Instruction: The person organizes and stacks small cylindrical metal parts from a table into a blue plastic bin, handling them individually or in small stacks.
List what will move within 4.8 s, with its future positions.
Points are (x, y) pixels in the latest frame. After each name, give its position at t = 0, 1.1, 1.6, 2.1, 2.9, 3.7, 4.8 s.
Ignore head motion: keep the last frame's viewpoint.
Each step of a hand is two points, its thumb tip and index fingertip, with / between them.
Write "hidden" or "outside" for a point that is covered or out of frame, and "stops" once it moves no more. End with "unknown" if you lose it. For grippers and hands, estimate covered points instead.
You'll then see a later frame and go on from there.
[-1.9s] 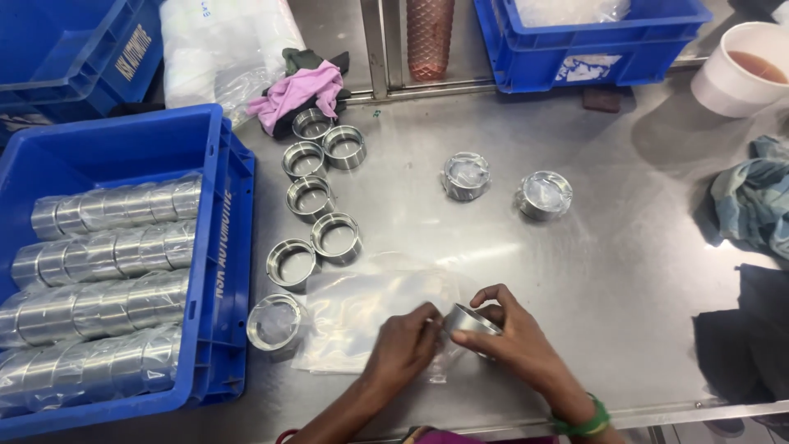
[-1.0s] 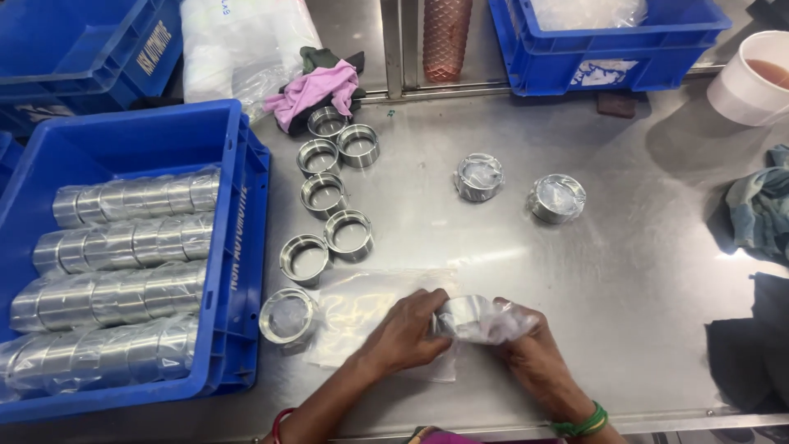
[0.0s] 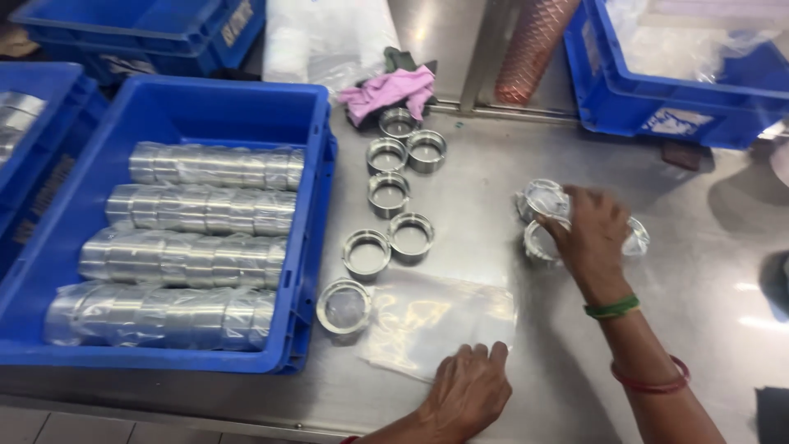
steel ring: (411, 237) (435, 243) (554, 351) (511, 344) (539, 347) (597, 262) (597, 262)
steel ring: (366, 254) (366, 254) (366, 254) (366, 254) (366, 254) (366, 254) (536, 348)
left hand: (494, 382)/(491, 367) (473, 346)/(468, 345) (479, 345)/(473, 349) (501, 321)/(491, 327) (553, 382)/(525, 329) (496, 371)/(494, 370) (475, 346)/(473, 345)
right hand: (533, 222)/(562, 201) (418, 277)/(405, 237) (529, 357)/(544, 309) (497, 356)/(510, 307) (538, 388)/(548, 351) (430, 247)/(430, 227) (533, 349)/(532, 305)

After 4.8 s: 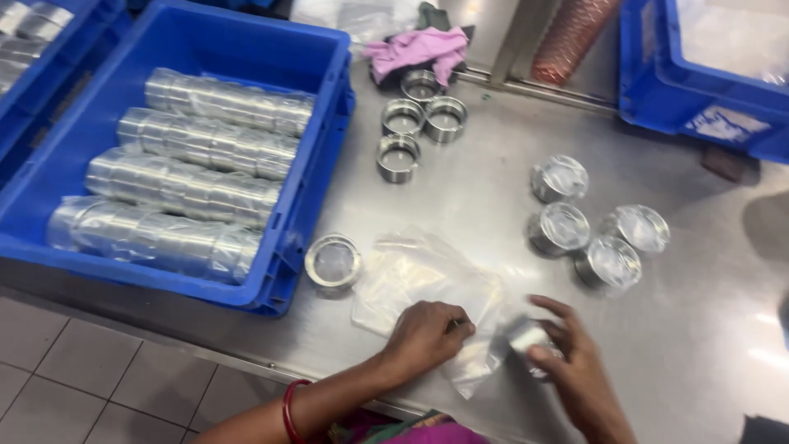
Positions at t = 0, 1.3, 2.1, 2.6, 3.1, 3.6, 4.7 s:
steel ring: (531, 344) (520, 336) (567, 307) (575, 298) stops
steel ring: (397, 158) (397, 158) (397, 158) (399, 194) (484, 342) (518, 345) (601, 308)
left hand: (469, 329)/(468, 328) (529, 363)/(508, 314) (477, 353)/(470, 349) (464, 331)/(464, 331) (465, 316)/(461, 327) (536, 337)/(519, 342) (508, 317)/(499, 282)
right hand: (526, 343)/(536, 301) (504, 371)/(522, 336) (528, 224)/(538, 215) (381, 213)/(396, 168) (477, 353)/(491, 331) (474, 351)/(495, 315) (608, 285)/(604, 286)

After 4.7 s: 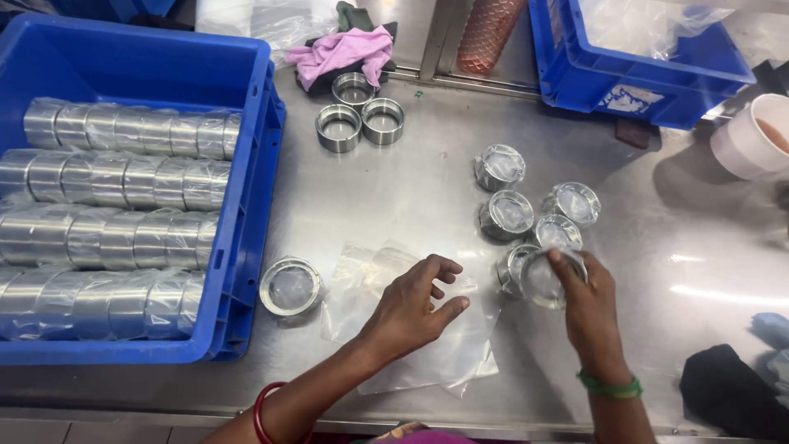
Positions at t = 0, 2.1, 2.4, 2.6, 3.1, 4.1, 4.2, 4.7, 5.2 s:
steel ring: (507, 215) (507, 215) (507, 215) (507, 215) (506, 230) (255, 69) (160, 34) (151, 68) (165, 81)
steel ring: (556, 236) (556, 236) (556, 236) (554, 235) (570, 253) (271, 79) (181, 45) (154, 77) (167, 89)
steel ring: (518, 270) (208, 95) stops
steel ring: (550, 277) (208, 85) stops
plastic-wrapped steel ring: (572, 205) (572, 205) (572, 205) (572, 205) (572, 205) (560, 189) (556, 182) (538, 193) (533, 156)
left hand: (470, 307)/(455, 273) (183, 114)/(204, 74) (203, 113)/(226, 75) (254, 62)/(256, 60) (503, 232)/(529, 225) (299, 115)/(243, 53) (223, 71)/(141, 26) (195, 86)/(132, 70) (195, 88)/(133, 73)

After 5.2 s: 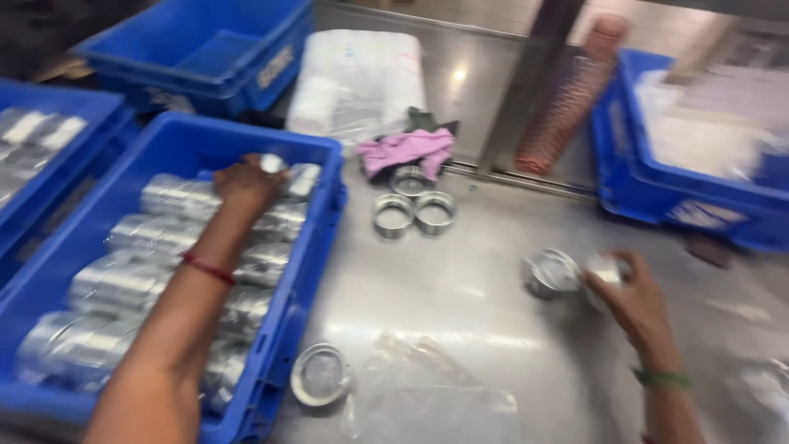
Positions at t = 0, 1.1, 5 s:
plastic-wrapped steel ring: (551, 274) (600, 416) (232, 159)
plastic-wrapped steel ring: (603, 274) (646, 407) (235, 151)
left hand: (291, 173)/(247, 157) (606, 428)/(637, 390) (253, 160)/(237, 152)
right hand: (582, 281)/(607, 259) outside/(638, 373) (657, 419)/(625, 362)

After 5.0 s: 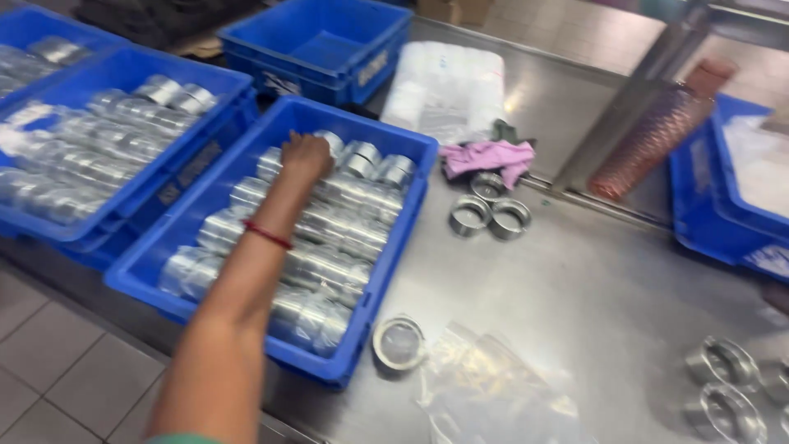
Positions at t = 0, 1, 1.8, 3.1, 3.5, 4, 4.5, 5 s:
plastic-wrapped steel ring: (323, 150) (339, 162) stops
plastic-wrapped steel ring: (328, 143) (345, 154) stops
steel ring: (509, 218) (563, 268) outside outside outside (487, 306) (503, 299) (503, 299)
steel ring: (470, 216) (521, 274) (577, 341) (577, 341) (577, 341) (577, 341) (593, 413) outside
steel ring: (488, 186) (542, 239) (643, 363) stops
left hand: (340, 154)/(327, 144) outside outside outside/(545, 422) outside/(563, 425) outside outside/(539, 437) outside
right hand: outside/(696, 404) (536, 274)/(557, 250) outside/(616, 421) outside outside/(589, 421) (484, 290)/(492, 296) outside/(576, 393) outside

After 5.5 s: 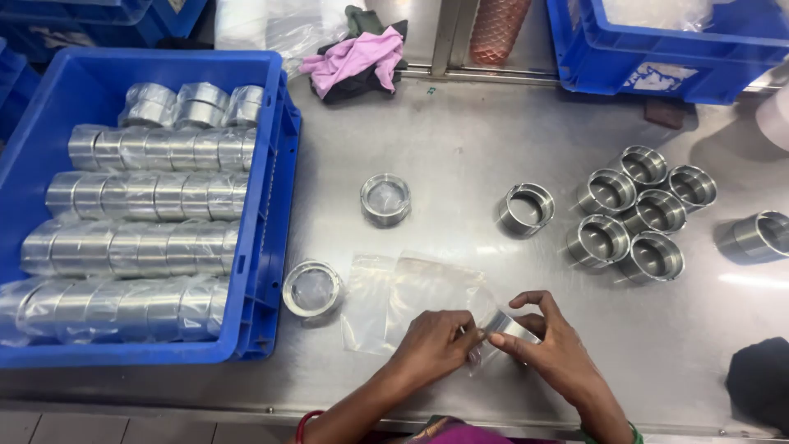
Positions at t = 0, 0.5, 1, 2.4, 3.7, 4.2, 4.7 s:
steel ring: (508, 333) (530, 321) (517, 318) (427, 197) stops
steel ring: (525, 210) (525, 210) (525, 210) (527, 308) (466, 326) (451, 319) (485, 314)
clear plastic bag: hidden hidden (401, 294) (399, 296) (404, 309) (490, 322) (482, 315)
left hand: (481, 332)/(471, 341) (535, 329)/(523, 330) (491, 341)/(497, 306) (457, 341)/(452, 331) (446, 300)/(436, 306) (458, 349)/(464, 294) (487, 339)/(463, 304)
right hand: (492, 332)/(516, 304) (493, 342)/(511, 304) (526, 351)/(520, 341) (493, 335)/(496, 276) (462, 315)/(482, 294) (476, 337)/(475, 317) (478, 343)/(498, 305)

